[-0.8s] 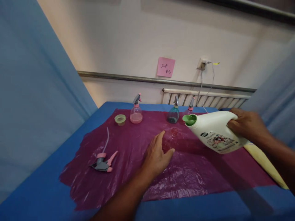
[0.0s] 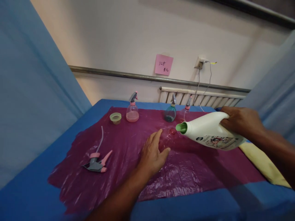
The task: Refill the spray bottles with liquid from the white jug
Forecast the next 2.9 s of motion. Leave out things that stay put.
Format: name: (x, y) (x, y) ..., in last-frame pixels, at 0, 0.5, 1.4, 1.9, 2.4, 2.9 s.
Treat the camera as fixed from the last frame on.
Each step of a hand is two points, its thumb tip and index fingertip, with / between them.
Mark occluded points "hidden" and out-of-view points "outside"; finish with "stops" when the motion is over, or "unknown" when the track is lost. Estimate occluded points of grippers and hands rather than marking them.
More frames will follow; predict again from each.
right hand: (223, 118)/(222, 116) (225, 116)/(226, 115) (226, 114)/(229, 112) (227, 113)/(230, 111) stops

